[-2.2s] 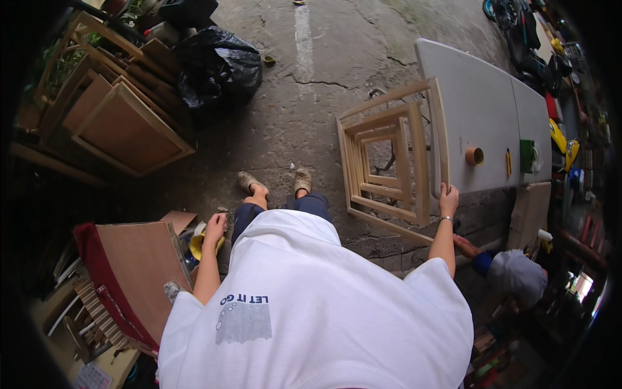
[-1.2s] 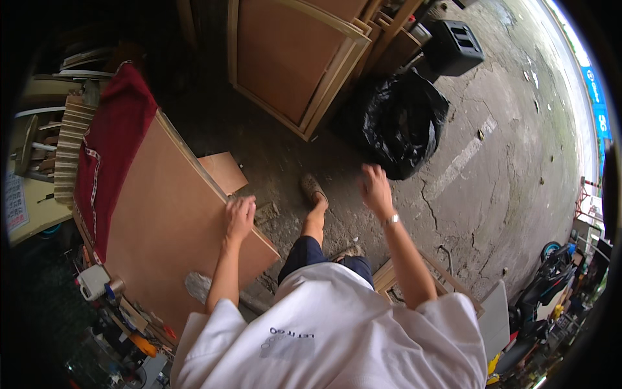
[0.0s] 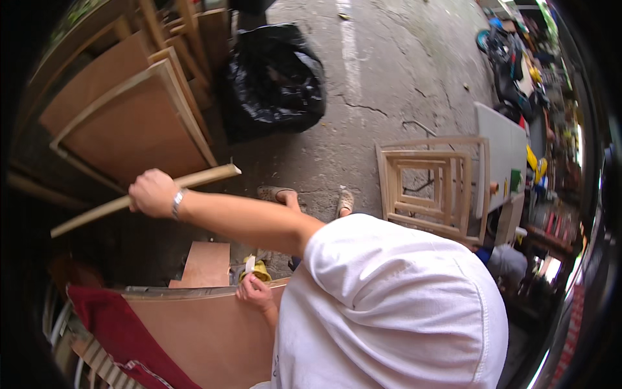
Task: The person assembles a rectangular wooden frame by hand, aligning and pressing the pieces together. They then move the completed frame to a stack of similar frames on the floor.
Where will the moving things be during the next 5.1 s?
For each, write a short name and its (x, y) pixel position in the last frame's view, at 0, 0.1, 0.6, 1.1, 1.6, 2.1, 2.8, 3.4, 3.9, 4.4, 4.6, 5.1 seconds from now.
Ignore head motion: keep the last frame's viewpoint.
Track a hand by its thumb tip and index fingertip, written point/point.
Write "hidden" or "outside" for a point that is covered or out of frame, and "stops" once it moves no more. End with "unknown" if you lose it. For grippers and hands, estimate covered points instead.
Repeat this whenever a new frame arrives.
light wooden rectangular frame: (151, 196) (186, 199) (371, 213) (420, 183) (428, 184) (427, 177) (424, 175) (429, 163) stops
light wooden rectangular frame: (134, 131) (134, 131) (134, 131) (134, 131) (134, 131) (134, 131) (134, 131) (134, 131) (136, 138) (133, 147) (131, 171) (118, 226)
left hand: (252, 273)/(252, 270) (248, 271)/(248, 269) (266, 253)/(260, 248) (334, 245)/(330, 241) (313, 260)/(308, 260) (325, 255)/(319, 254) (308, 265)/(302, 262) (242, 268)/(236, 265) (250, 270)/(245, 267) (256, 261)/(252, 260) (254, 260)/(251, 260) (244, 187)/(255, 174)
right hand: (138, 201)/(149, 192) (186, 215)/(199, 201) (443, 239)/(442, 233) (471, 214)/(465, 219) (474, 210)/(467, 215) (474, 208)/(474, 210) (473, 198)/(480, 196) (320, 161)/(312, 147) (139, 81)/(131, 62) (122, 100)/(126, 69) (101, 154)/(110, 145) (87, 212)/(101, 202)

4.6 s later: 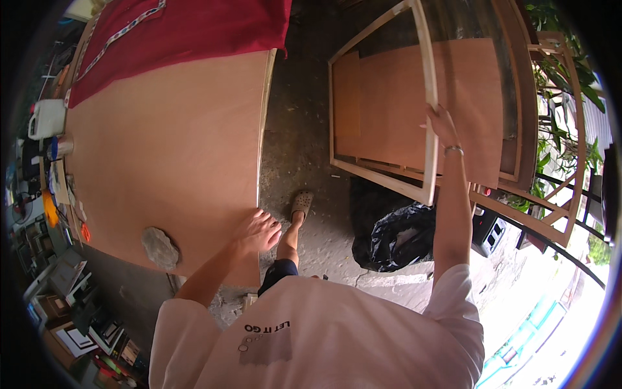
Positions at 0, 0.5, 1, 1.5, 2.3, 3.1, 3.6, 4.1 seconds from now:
light wooden rectangular frame: (382, 102) (388, 137) (510, 256) outside (177, 202) (158, 193) (138, 195) (134, 201)
left hand: (278, 233)/(276, 227) (336, 219)/(341, 226) (386, 260)/(395, 270) (338, 329)/(346, 320) (84, 227)/(93, 222) (97, 198)/(97, 195) (79, 185)/(78, 180) (82, 167)/(79, 163)
right hand: (426, 101)/(424, 106) (450, 173)/(442, 186) outside outside (243, 337)/(248, 330) (206, 295)/(212, 285) (215, 293)/(217, 278) (191, 314)/(196, 309)

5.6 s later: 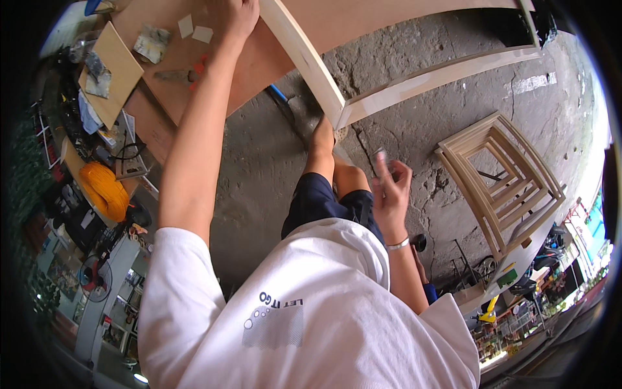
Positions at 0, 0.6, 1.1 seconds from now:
light wooden rectangular frame: (398, 19) (399, 42) (395, 44)
small worn gray sandpaper piece: (387, 170) (356, 153) (353, 137)
right hand: (376, 181)/(378, 158) (345, 168)/(351, 142) (349, 155)/(377, 124)

